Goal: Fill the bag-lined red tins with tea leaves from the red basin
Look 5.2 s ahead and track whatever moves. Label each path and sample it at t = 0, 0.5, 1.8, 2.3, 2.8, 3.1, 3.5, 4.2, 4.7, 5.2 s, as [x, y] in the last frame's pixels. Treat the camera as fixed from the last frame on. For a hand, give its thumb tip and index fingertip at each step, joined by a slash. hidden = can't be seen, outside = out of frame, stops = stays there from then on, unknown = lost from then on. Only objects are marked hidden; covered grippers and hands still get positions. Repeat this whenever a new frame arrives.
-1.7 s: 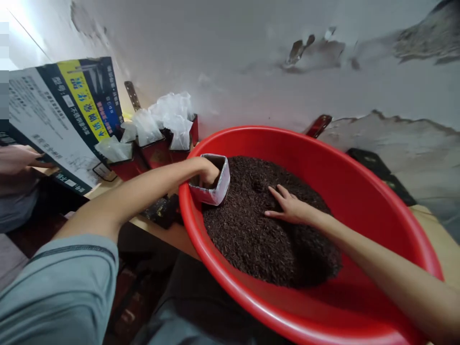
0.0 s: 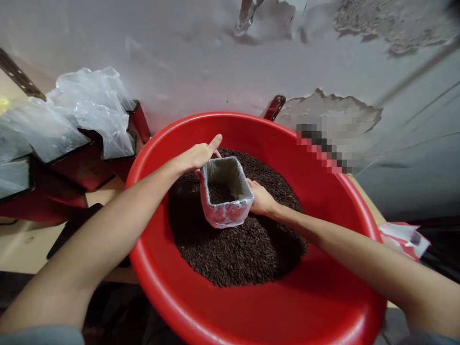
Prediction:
handful of tea leaves: hidden [259, 169] [235, 162] hidden hidden hidden hidden hidden hidden hidden
left hand: [223, 134]/[220, 162] [221, 135]/[222, 161] [225, 138]/[225, 161] [224, 138]/[223, 161] [226, 139]/[223, 162] [228, 140]/[223, 163] [227, 141]/[221, 162] [228, 142]/[221, 162] [228, 137]/[226, 161] [229, 130]/[228, 158]
right hand: [236, 201]/[232, 191] [247, 172]/[252, 164] [235, 136]/[240, 149] [256, 143]/[257, 153] [252, 169]/[265, 168] [252, 169]/[263, 170] [245, 173]/[257, 170] [240, 183]/[245, 164] [243, 180]/[247, 165] [264, 136]/[263, 129]

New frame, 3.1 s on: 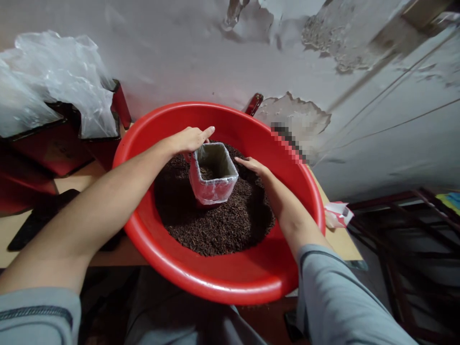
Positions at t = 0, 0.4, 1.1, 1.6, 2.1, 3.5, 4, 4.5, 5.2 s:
left hand: [215, 127]/[210, 149] [215, 128]/[208, 148] [215, 129]/[207, 149] [215, 123]/[212, 147] [216, 117]/[214, 144] [215, 116]/[216, 141] [215, 115]/[213, 144] [213, 118]/[212, 144] [208, 119]/[209, 144]
right hand: [234, 159]/[243, 161] [228, 162]/[238, 160] [224, 171]/[228, 155] [226, 168]/[230, 155] [246, 125]/[245, 120] [235, 132]/[229, 128] unknown

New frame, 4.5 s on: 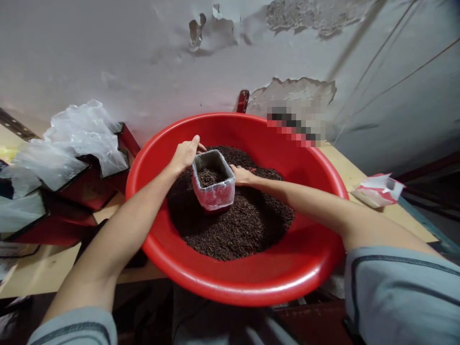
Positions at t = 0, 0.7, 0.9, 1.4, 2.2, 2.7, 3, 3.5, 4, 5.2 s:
handful of tea leaves: hidden hidden [229, 154] [226, 137] [219, 141] hidden hidden hidden hidden hidden
left hand: [199, 132]/[207, 153] [196, 134]/[205, 154] [197, 133]/[205, 155] [196, 134]/[205, 153] [197, 135]/[205, 152] [198, 137]/[203, 152] [198, 135]/[206, 153] [200, 137]/[207, 154] [199, 138]/[206, 155] [202, 148]/[204, 145]

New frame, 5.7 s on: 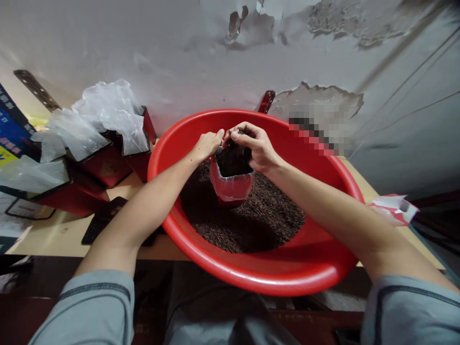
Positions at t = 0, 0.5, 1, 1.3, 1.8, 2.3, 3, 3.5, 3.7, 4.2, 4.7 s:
left hand: [222, 138]/[223, 141] [215, 135]/[216, 147] [219, 130]/[214, 128] [245, 191]/[242, 154] [235, 181]/[234, 170] [234, 184]/[240, 162] [238, 182]/[235, 173] [240, 187]/[238, 169] [239, 192]/[236, 161] [243, 194]/[233, 168] [235, 192]/[238, 165]
right hand: [231, 135]/[236, 137] [270, 115]/[240, 139] unknown

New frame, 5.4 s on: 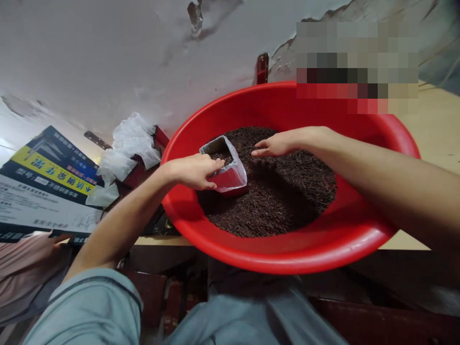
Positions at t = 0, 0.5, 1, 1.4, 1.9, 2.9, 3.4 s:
left hand: [214, 186]/[221, 172] [216, 158]/[224, 154] [205, 134]/[204, 136] [203, 150]/[207, 150] [203, 145]/[207, 145] [205, 151]/[208, 150] [203, 153]/[205, 150]
right hand: [250, 158]/[252, 150] [252, 163]/[255, 158] [255, 162]/[258, 152] [234, 145]/[241, 128] [235, 148]/[237, 134] [232, 144]/[236, 135] [234, 141]/[237, 132]

